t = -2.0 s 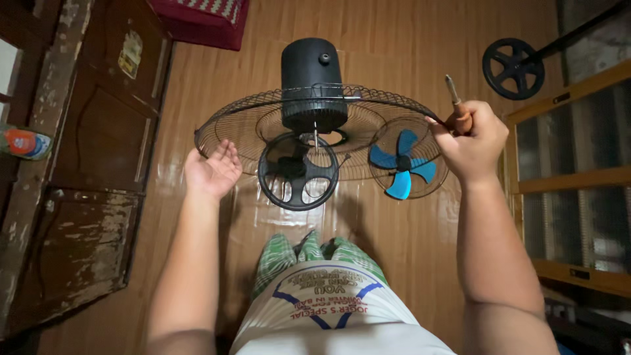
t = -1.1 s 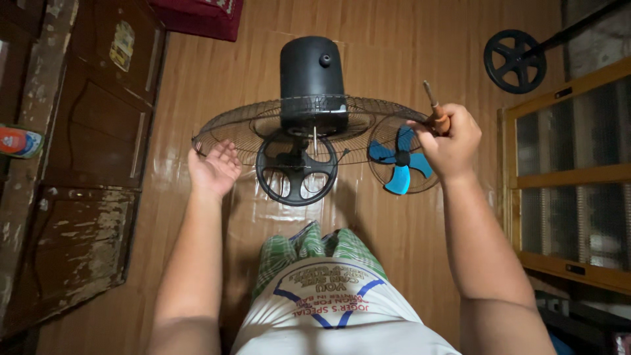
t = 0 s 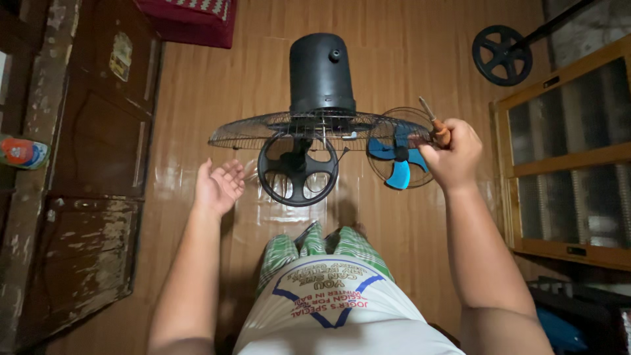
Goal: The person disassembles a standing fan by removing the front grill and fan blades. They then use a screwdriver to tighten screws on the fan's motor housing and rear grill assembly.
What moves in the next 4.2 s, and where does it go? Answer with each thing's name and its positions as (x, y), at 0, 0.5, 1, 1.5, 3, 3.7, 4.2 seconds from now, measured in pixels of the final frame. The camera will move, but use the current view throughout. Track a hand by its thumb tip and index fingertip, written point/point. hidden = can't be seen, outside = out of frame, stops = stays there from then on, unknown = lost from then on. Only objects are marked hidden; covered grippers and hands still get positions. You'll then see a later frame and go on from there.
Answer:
orange-handled screwdriver: (436, 123) (439, 151) (442, 219) hidden (373, 198) hidden hidden
black wire rear fan grill: (319, 127) (316, 131) (301, 161) stops
black standing fan: (321, 77) (321, 77) (321, 77) (321, 77) (306, 171) (301, 154) (306, 152)
blue fan blade: (401, 154) (401, 154) (401, 154) (401, 154) (401, 154) (406, 196) (406, 200)
left hand: (209, 160)/(234, 164) (225, 193)/(244, 199) (271, 232)/(278, 242) (317, 243)/(310, 239) (309, 170)/(307, 168) (308, 160)/(306, 155) (308, 153)/(307, 151)
right hand: (413, 138)/(441, 130) (411, 160)/(442, 158) (420, 224)/(421, 230) (388, 223)/(389, 227) (372, 208)/(376, 197) (382, 216)/(384, 216) (381, 222)/(383, 223)

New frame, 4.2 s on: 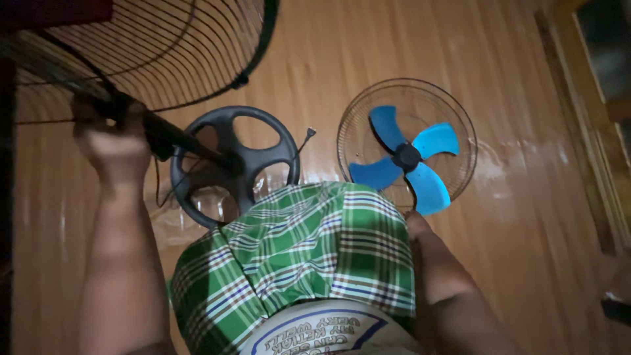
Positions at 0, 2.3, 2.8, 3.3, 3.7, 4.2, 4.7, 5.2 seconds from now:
orange-handled screwdriver: hidden hidden hidden (381, 148) (379, 140) (383, 96) (317, 80) hidden
black wire rear fan grill: (128, 44) (128, 44) (128, 44) (128, 44) (128, 44) (128, 44) (128, 44) outside
black standing fan: (118, 106) hidden hidden (176, 121) (163, 120) (151, 67) hidden hidden
blue fan blade: (406, 157) (505, 189) (504, 205) (504, 205) (504, 205) (504, 205) (504, 205) hidden
right hand: (389, 215)/(394, 216) (476, 227)/(484, 231) (460, 215)/(473, 218) (379, 161)/(388, 157) (379, 154)/(387, 150) (356, 116)/(367, 112) (241, 113)/(258, 101) unknown

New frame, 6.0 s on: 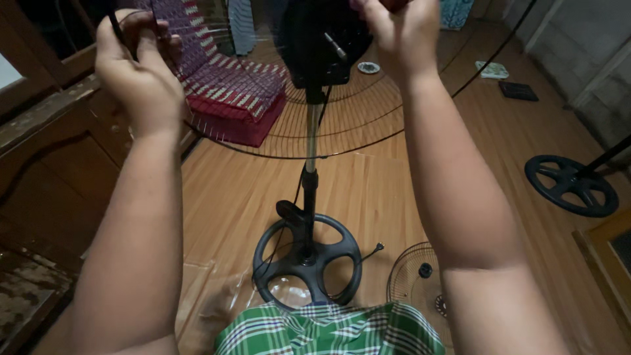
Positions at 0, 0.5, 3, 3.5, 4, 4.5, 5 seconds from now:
orange-handled screwdriver: hidden hidden hidden hidden hidden (341, 55) (394, 31)
black wire rear fan grill: (325, 54) (323, 58) (318, 62) (320, 50) (320, 76) (334, 55) outside
black standing fan: (320, 41) (320, 41) (320, 41) (320, 41) (322, 44) outside outside
left hand: (145, 23)/(147, 17) (149, 22)/(150, 12) (146, 6)/outside (181, 13)/outside (160, 16)/(153, 9) outside outside
right hand: outside/(362, 1) outside/(362, 15) unknown

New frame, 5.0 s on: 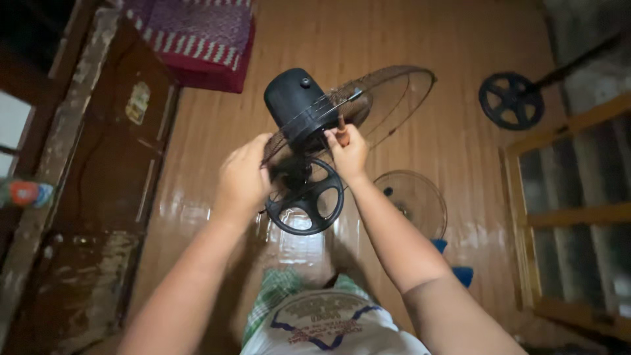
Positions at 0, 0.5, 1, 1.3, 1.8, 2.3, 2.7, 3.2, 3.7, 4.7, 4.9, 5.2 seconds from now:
orange-handled screwdriver: (341, 125) (352, 135) (345, 140) (348, 143) (357, 184) (351, 186) (349, 185) (347, 181) stops
black wire rear fan grill: (335, 125) (343, 130) (345, 131) (347, 131) (345, 129) (343, 127) (341, 125) (338, 124) (333, 123) (338, 126) stops
right hand: (327, 132)/(334, 134) (337, 138)/(348, 143) (333, 145)/(341, 154) (335, 149)/(343, 157) (349, 204)/(354, 192) (350, 208)/(357, 189) (349, 207)/(356, 189) (348, 204)/(353, 186) (349, 202)/(351, 190) (350, 206)/(353, 198) stops

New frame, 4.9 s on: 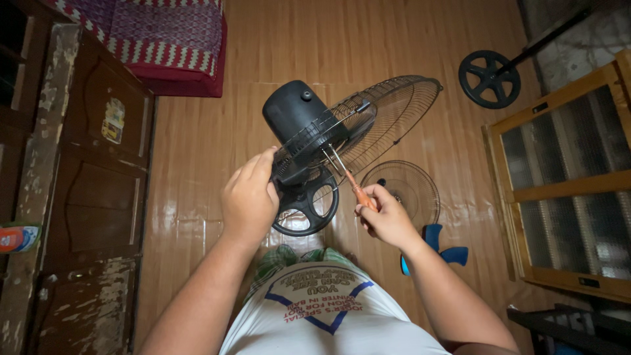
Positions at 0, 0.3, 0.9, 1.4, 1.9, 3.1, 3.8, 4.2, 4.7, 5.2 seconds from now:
orange-handled screwdriver: (352, 178) (351, 179) (353, 178) (354, 179) (353, 177) (352, 168) (352, 167) (351, 165) (356, 164) (354, 179)
black wire rear fan grill: (345, 134) (345, 134) (345, 133) (346, 136) (343, 132) (346, 125) (347, 122) (343, 120) (341, 126) (330, 148)
black standing fan: (303, 117) (302, 118) (303, 117) (305, 119) (305, 115) (305, 109) (302, 105) (298, 105) (298, 108) (295, 112)
small silver screw: (329, 145) (329, 145) (331, 145) (331, 147) (330, 143) (331, 134) (330, 130) (327, 127) (327, 132) (325, 144)
left hand: (264, 177)/(273, 148) (265, 176)/(274, 148) (266, 176)/(275, 147) (267, 174)/(277, 146) (271, 171)/(281, 145) (268, 164)/(278, 136) (270, 161)/(279, 135) (271, 161)/(278, 130) (284, 160)/(284, 132) (284, 108)/(268, 75)
right hand: (357, 207)/(359, 199) (357, 208)/(358, 199) (359, 206)/(360, 197) (361, 203)/(365, 192) (360, 200)/(363, 185) (362, 190)/(363, 183) (359, 191)/(363, 178) (368, 181)/(360, 177) (368, 185)/(370, 173) (361, 201)/(367, 188)

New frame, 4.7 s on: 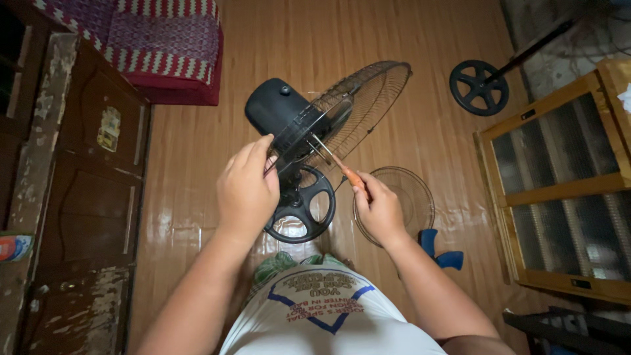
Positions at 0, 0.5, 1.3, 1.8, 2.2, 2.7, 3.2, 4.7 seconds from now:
orange-handled screwdriver: (344, 169) (344, 183) (341, 182) (339, 181) (340, 184) (341, 182) (341, 191) (391, 271)
black wire rear fan grill: (323, 126) (317, 152) stops
black standing fan: (283, 113) (282, 121) (281, 118) (281, 119) (283, 119) (283, 120) (283, 123) (228, 272)
small silver screw: (313, 135) (312, 147) (313, 146) (313, 145) (314, 148) (313, 147) (315, 154) hidden
left hand: (272, 164)/(271, 136) (272, 117)/(255, 87) (289, 138)/(276, 94) (288, 139)/(276, 96) (288, 139)/(277, 95) (288, 140)/(276, 97) (289, 143)/(278, 98) (335, 265)/(334, 264)
right hand: (357, 188)/(358, 176) (351, 204)/(356, 191) (349, 201)/(354, 189) (352, 199)/(348, 194) (356, 194)/(347, 195) (354, 200)/(352, 190) (359, 202)/(341, 201) (380, 285)/(383, 286)

